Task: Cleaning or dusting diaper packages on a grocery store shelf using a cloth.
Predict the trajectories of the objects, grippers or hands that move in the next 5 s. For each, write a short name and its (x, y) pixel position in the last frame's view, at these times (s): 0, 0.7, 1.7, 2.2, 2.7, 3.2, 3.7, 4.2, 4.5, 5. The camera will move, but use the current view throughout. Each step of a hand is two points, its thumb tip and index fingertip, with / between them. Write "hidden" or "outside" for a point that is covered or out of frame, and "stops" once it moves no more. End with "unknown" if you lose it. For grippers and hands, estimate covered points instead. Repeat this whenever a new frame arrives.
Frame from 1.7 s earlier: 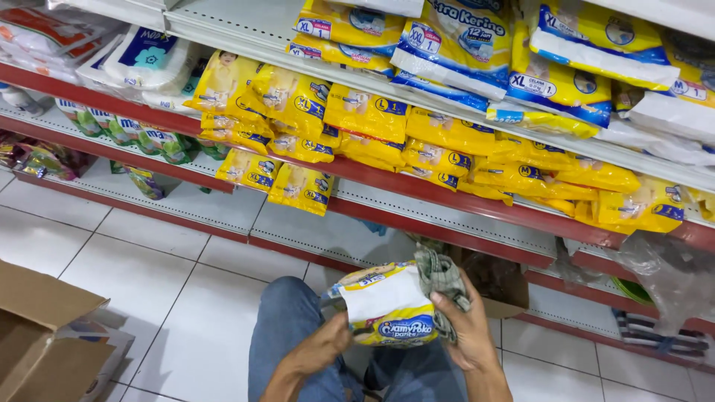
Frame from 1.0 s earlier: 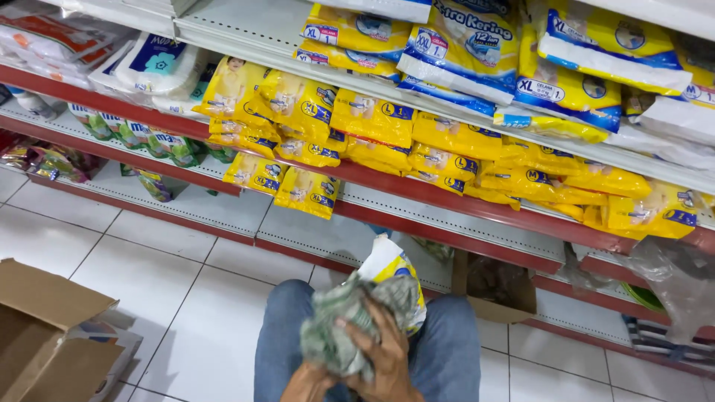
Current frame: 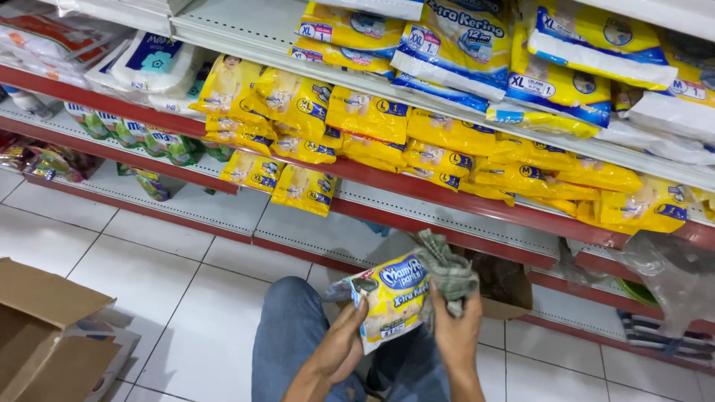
yellow and white MamyPoko diaper pack: (389, 299) (380, 284) (383, 308) (381, 282) (365, 287) (364, 299) (379, 271) (378, 273) (361, 294) (382, 307)
green checked cloth: (447, 274) (384, 290) (459, 282) (369, 309) (392, 295) (414, 294) (382, 312) (355, 318) (401, 285) (434, 268)
left hand: (356, 298)/(384, 289) (342, 301)/(378, 285) (350, 296)/(377, 292) (353, 306)/(382, 295) (336, 303)/(363, 296) (317, 274)/(360, 263) (335, 277)/(381, 268) (324, 292)/(369, 281) (295, 285)/(362, 273) (353, 304)/(373, 297)
right hand: (427, 291)/(443, 269) (371, 318)/(381, 289) (452, 290)/(473, 270) (372, 331)/(372, 286) (379, 336)/(376, 291) (418, 303)/(425, 281) (377, 334)/(387, 300) (340, 341)/(342, 298) (396, 294)/(404, 265) (434, 284)/(450, 261)

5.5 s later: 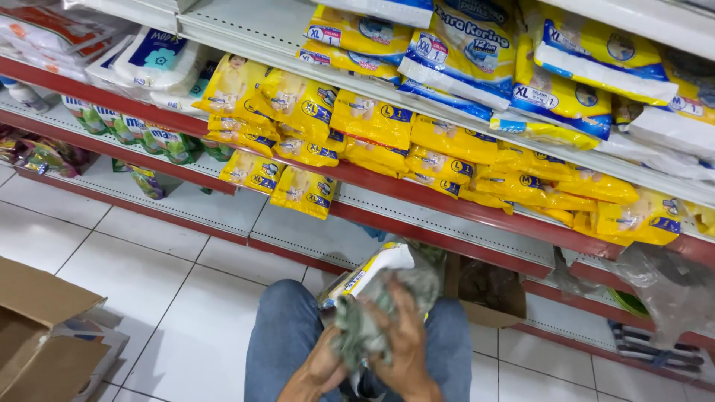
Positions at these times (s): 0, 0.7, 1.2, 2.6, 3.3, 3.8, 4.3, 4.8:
yellow and white MamyPoko diaper pack: (369, 279) (362, 300) (372, 279) (377, 299) (354, 302) (376, 313) (354, 304) (354, 295)
green checked cloth: (380, 309) (410, 291) (372, 329) (431, 267) (389, 274) (416, 279) (388, 274) (402, 290)
left hand: (344, 307)/(375, 303) (318, 282)/(358, 273) (319, 279)/(371, 269) (350, 292)/(374, 293) (344, 312)/(370, 302) (359, 321)/(379, 307) (306, 299)/(359, 282) (278, 285)/(347, 267)
right hand: (372, 329)/(374, 287) (413, 304)/(422, 279) (368, 331)/(381, 299) (426, 278)/(438, 261) (373, 299)/(383, 267) (418, 286)/(426, 266) (374, 295)/(384, 262) (397, 293)/(412, 272)

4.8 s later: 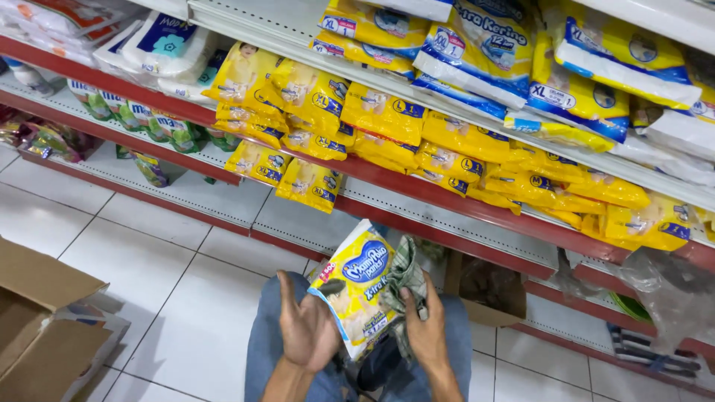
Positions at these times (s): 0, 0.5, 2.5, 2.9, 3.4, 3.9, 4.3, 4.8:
yellow and white MamyPoko diaper pack: (357, 288) (368, 270) (361, 296) (369, 311) (346, 278) (348, 282) (371, 302) (368, 279)
green checked cloth: (406, 284) (359, 319) (387, 281) (429, 300) (371, 298) (389, 300) (412, 300) (375, 299)
left hand: (282, 276)/(352, 260) (304, 284)/(365, 275) (329, 285)/(366, 282) (306, 289)/(365, 278) (298, 287)/(356, 274) (286, 277)/(355, 264) (327, 286)/(377, 286) (341, 293)/(371, 285)
right hand: (400, 286)/(416, 266) (369, 322)/(375, 290) (391, 296)/(394, 261) (421, 308)/(421, 288) (366, 293)/(370, 260) (392, 279)/(395, 256) (423, 274)/(428, 257) (357, 323)/(359, 288)

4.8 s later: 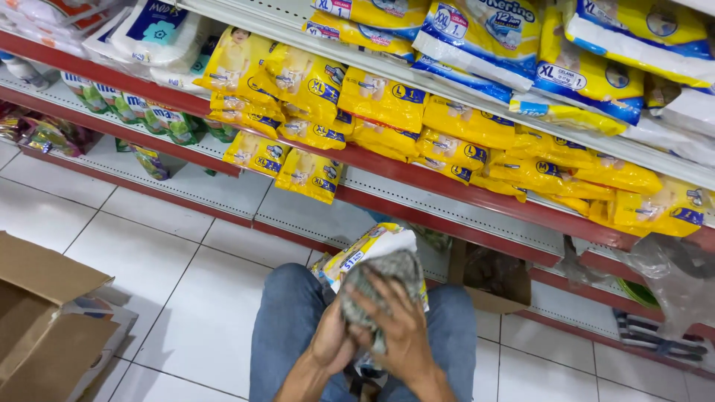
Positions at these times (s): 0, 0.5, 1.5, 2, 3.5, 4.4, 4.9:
yellow and white MamyPoko diaper pack: (372, 271) (355, 286) (368, 286) (390, 281) (382, 287) (356, 287) (370, 301)
green checked cloth: (380, 293) (402, 264) (399, 306) (349, 296) (378, 287) (411, 290) (418, 310)
left hand: (345, 286)/(376, 277) (322, 276)/(362, 265) (323, 270)/(376, 266) (323, 292)/(354, 278) (337, 297)/(366, 288) (319, 271)/(354, 257) (332, 275)/(362, 269)
right hand: (361, 317)/(364, 282) (369, 299)/(383, 256) (379, 326)/(392, 296) (322, 335)/(325, 292) (349, 322)/(356, 277) (377, 316)/(391, 280) (409, 302)/(423, 280)

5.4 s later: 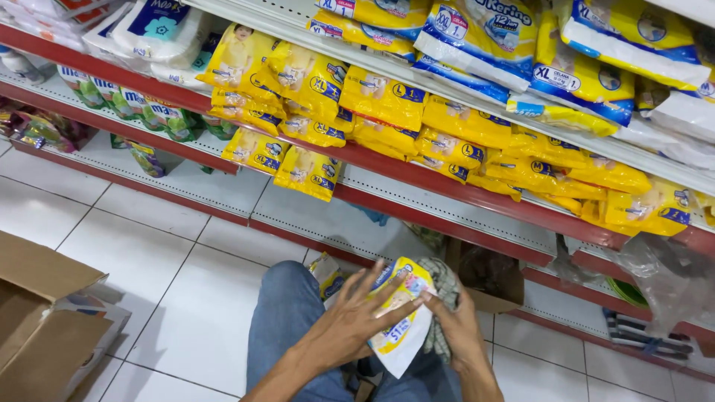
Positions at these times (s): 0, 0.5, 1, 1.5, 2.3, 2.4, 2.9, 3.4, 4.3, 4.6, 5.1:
yellow and white MamyPoko diaper pack: (399, 316) (375, 298) (361, 280) (384, 273) (368, 273) (365, 273) (384, 282) (391, 272) (377, 301) (363, 268) (392, 270)
green checked cloth: (439, 296) (393, 290) (412, 292) (387, 297) (409, 284) (415, 292) (456, 267) (368, 295) (422, 288) (395, 305) (369, 299)
left hand: (377, 322)/(368, 277) (366, 309)/(362, 283) (330, 264)/(369, 258) (335, 264)/(388, 258) (343, 262)/(376, 260) (334, 255)/(369, 256) (351, 277)/(382, 276) (346, 299)/(372, 290) (362, 295)/(383, 299) (359, 294)/(379, 284) (347, 300)/(365, 292)
right hand: (433, 293)/(439, 274) (362, 327)/(376, 281) (398, 305)/(421, 274) (378, 326)/(388, 273) (392, 298)/(415, 253) (411, 288)/(424, 253) (442, 272)/(469, 250) (359, 327)/(370, 272) (443, 292)/(442, 269) (415, 345)/(405, 282) (356, 328)/(357, 280)

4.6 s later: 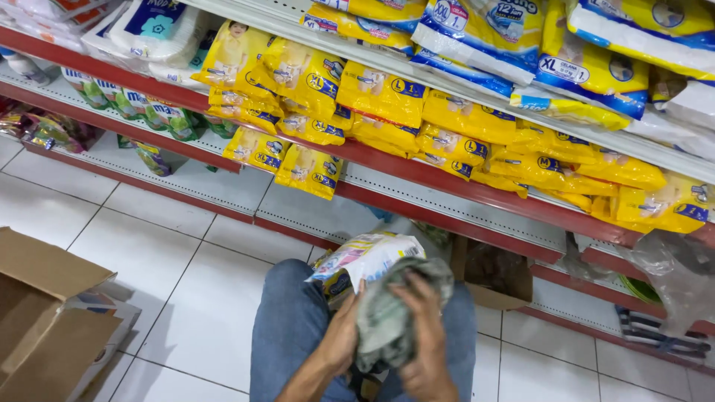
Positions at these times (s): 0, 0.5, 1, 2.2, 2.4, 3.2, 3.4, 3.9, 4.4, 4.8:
yellow and white MamyPoko diaper pack: (366, 268) (396, 270) (372, 267) (385, 283) (397, 277) (371, 297) (375, 296) (359, 299) (363, 292) (371, 292)
green checked cloth: (397, 307) (370, 301) (392, 290) (461, 277) (363, 309) (424, 310) (433, 289) (389, 289) (393, 312) (432, 326)
left hand: (362, 294)/(382, 284) (350, 300)/(368, 292) (344, 290)/(369, 282) (357, 286)/(381, 282) (353, 301)/(369, 291) (324, 264)/(368, 261) (361, 293)/(380, 280) (345, 280)/(379, 277) (336, 277)/(374, 272) (324, 288)/(359, 280)
right hand: (416, 349)/(408, 284) (357, 330)/(359, 282) (359, 323)/(364, 278) (445, 273)/(461, 256) (350, 342)/(362, 290) (423, 295)/(425, 277) (432, 280)/(438, 265) (372, 284)/(381, 248) (385, 286)/(397, 252) (424, 287)/(418, 270)

